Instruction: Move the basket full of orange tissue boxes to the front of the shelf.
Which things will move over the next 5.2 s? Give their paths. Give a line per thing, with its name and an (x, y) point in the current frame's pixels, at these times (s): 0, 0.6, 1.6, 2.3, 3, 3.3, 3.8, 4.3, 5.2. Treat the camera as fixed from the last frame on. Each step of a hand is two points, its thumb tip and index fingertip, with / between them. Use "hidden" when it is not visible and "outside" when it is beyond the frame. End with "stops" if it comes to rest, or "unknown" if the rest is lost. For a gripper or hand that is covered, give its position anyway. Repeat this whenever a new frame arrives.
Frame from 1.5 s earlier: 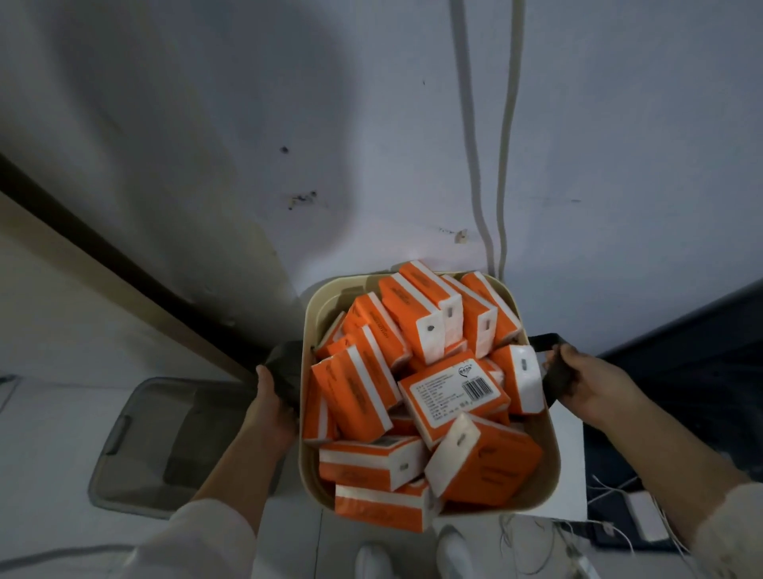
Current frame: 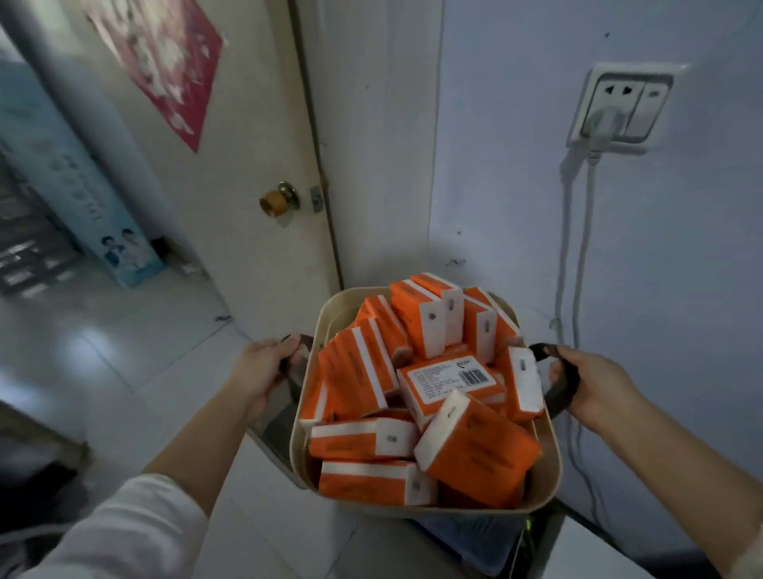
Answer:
beige basket with dark handles: (426, 404) (291, 542) hidden hidden hidden hidden hidden hidden hidden
left hand: (298, 337)/(305, 349) outside unknown
right hand: (552, 348)/(549, 352) (383, 372)/(382, 386) outside unknown

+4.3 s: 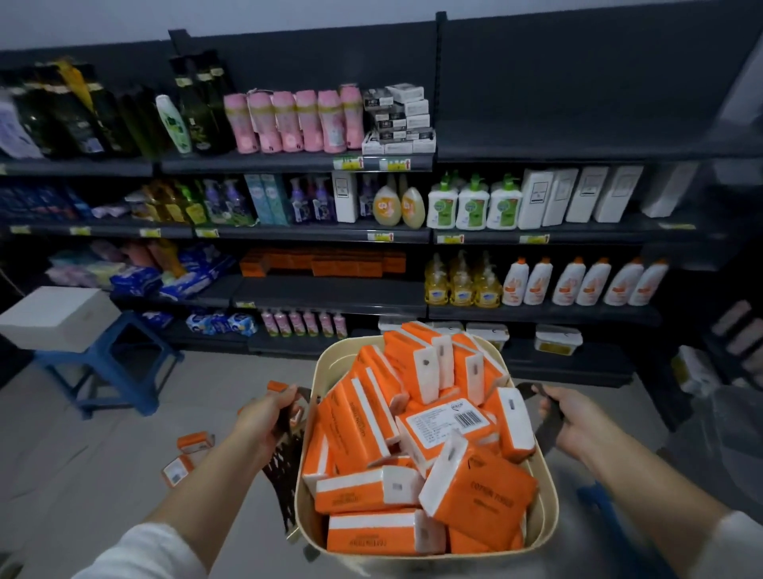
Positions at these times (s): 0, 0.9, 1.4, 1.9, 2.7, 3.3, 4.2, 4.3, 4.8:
beige basket with dark handles: (426, 451) (428, 339) (454, 314) (452, 298) (353, 294) (264, 293) (179, 304) (175, 304) (170, 314)
left hand: (299, 390)/(302, 396) (347, 283)/(349, 288) (384, 259)/(385, 259) (385, 264)/(388, 263) (282, 274)/(288, 271) (185, 286)/(191, 281) (102, 306)/(110, 303) (96, 306)/(105, 304) (97, 327)/(104, 323)
right hand: (540, 385)/(532, 389) (508, 291)/(500, 291) (532, 275)/(525, 272) (507, 254)/(504, 251) (387, 237)/(385, 236) (287, 231)/(284, 232) (190, 250)/(189, 248) (185, 250)/(183, 247) (177, 263)/(174, 261)

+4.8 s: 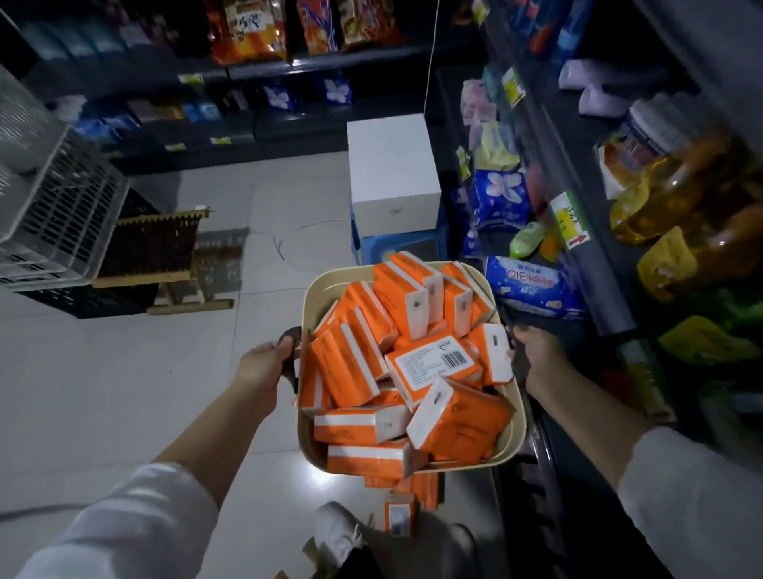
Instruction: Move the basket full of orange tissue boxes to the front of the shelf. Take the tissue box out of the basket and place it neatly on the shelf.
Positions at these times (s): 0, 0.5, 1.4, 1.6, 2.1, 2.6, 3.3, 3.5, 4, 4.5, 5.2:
beige basket with dark handles: (411, 370) (414, 368) (420, 383) (418, 383) stops
orange tissue pack: (460, 421) (460, 421) (460, 421) (460, 421) (460, 421) (460, 421) (440, 415) (438, 414) (456, 417) (460, 438) (485, 441)
orange tissue pack: (361, 425) (361, 425) (361, 425) (361, 425) (361, 425) (361, 425) (406, 385) (406, 388) (424, 367) (446, 385) (468, 370)
left hand: (287, 340)/(297, 346) (340, 347)/(344, 358) (360, 363)/(364, 368) (353, 366)/(353, 365) (371, 414)/(377, 407) (365, 444)/(371, 425) (395, 415)/(402, 393) (397, 419)/(405, 395) (403, 398)/(403, 388) (444, 446)/(435, 401) (461, 409)/(460, 392)
right hand: (517, 329)/(513, 331) (480, 354)/(474, 350) (479, 375)/(474, 374) (480, 397)/(479, 393) (458, 449)/(460, 448) (442, 483)/(461, 465) (448, 425)/(453, 396) (441, 424)/(447, 403) (454, 419)/(461, 413) (458, 437)/(473, 433) (492, 453)/(504, 434)

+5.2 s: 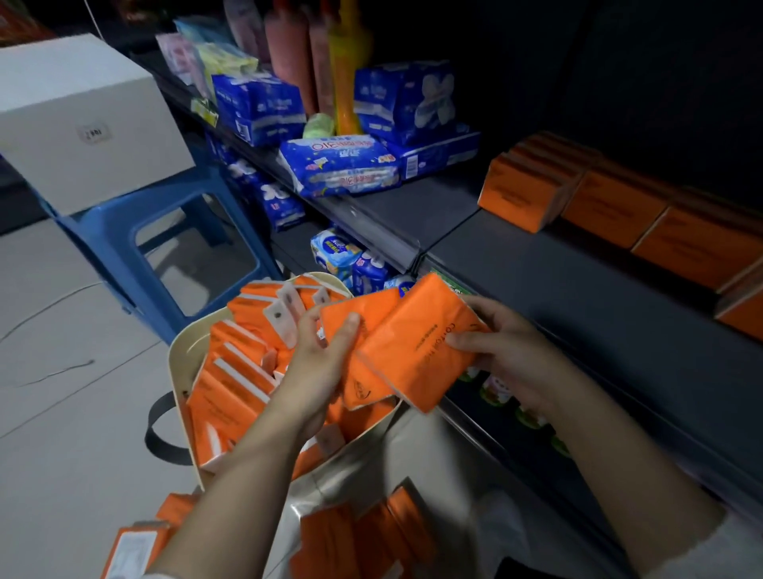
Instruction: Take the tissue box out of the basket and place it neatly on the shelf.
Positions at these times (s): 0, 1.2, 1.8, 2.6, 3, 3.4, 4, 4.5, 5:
orange tissue pack: (423, 341) (502, 209) (494, 202) (510, 198) stops
orange tissue pack: (361, 346) (357, 309) (383, 287) (483, 273) (504, 213) (491, 212) (496, 217) (506, 219) (508, 221)
left hand: (357, 313)/(342, 301) (342, 303)/(332, 288) (365, 289)/(358, 278) (498, 271)/(486, 232) (441, 188)/(431, 168) (466, 212)/(453, 172) (480, 220)/(475, 181) (488, 224)/(488, 190) (485, 228)/(484, 194)
right hand: (444, 341)/(438, 303) (492, 193)/(498, 148) (517, 211)/(500, 170) (497, 274)/(494, 225) (507, 236)/(538, 224) (492, 229)/(536, 200) (464, 210)/(459, 200) (462, 139)/(477, 160) (489, 147)/(508, 159)

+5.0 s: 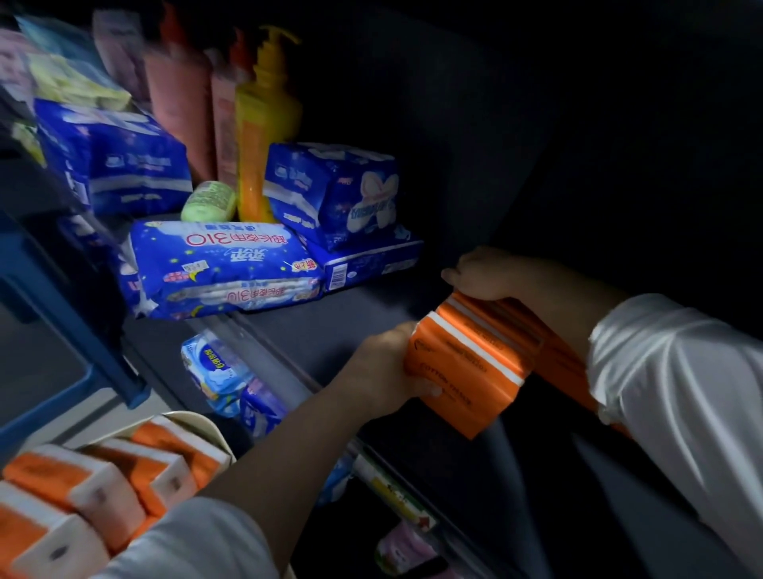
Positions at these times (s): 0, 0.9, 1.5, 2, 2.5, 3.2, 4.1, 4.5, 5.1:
orange tissue pack: outside outside outside outside outside outside (452, 412) (439, 402) (439, 398)
left hand: (437, 387)/(435, 335) outside outside outside outside outside outside outside/(199, 563) outside
right hand: (439, 268)/(457, 282) outside outside outside outside outside (493, 434)/(498, 378) (477, 425)/(482, 384) outside/(341, 512)

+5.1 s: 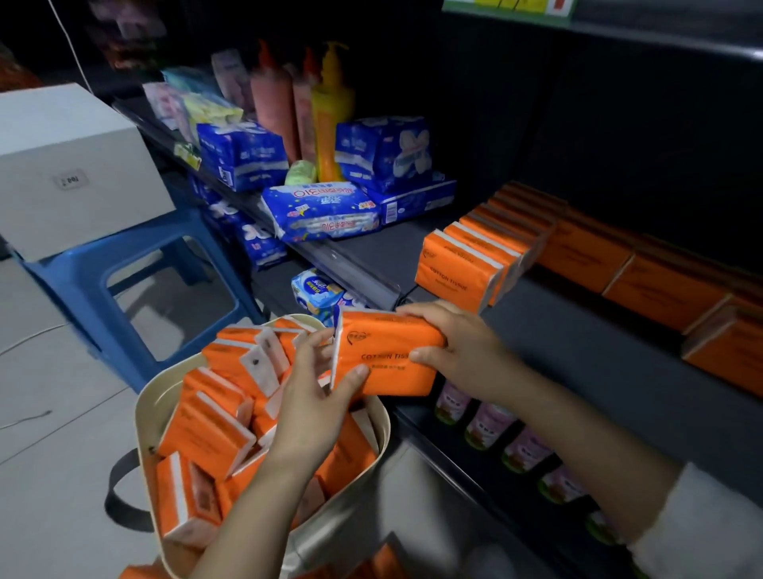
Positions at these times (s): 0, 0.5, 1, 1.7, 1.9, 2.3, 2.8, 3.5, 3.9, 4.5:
orange tissue pack with barcode: (387, 353) (445, 288) stops
orange tissue pack: (298, 504) (298, 504) (298, 504) (284, 520) (282, 472) (273, 435) (229, 398) (247, 379) (322, 373) (463, 318)
orange tissue pack: (346, 451) (346, 451) (346, 451) (346, 451) (346, 451) (346, 451) (329, 447) (344, 415) (438, 400) (589, 296)
left hand: (365, 370)/(342, 332) (345, 376)/(331, 342) (329, 382)/(317, 345) (216, 463)/(214, 431) (236, 503)/(234, 450) (218, 454)/(213, 431) (186, 415)/(168, 409) (209, 397)/(190, 386) (305, 411)/(289, 379) (468, 323)/(471, 289)
right hand: (408, 350)/(394, 304) (457, 295)/(458, 257) (457, 296)/(461, 259) (295, 535)/(267, 495) (273, 481)/(259, 457) (266, 409)/(272, 378) (328, 440)/(341, 406) (351, 424)/(361, 394) (449, 401)/(464, 371) (625, 308)/(621, 261)

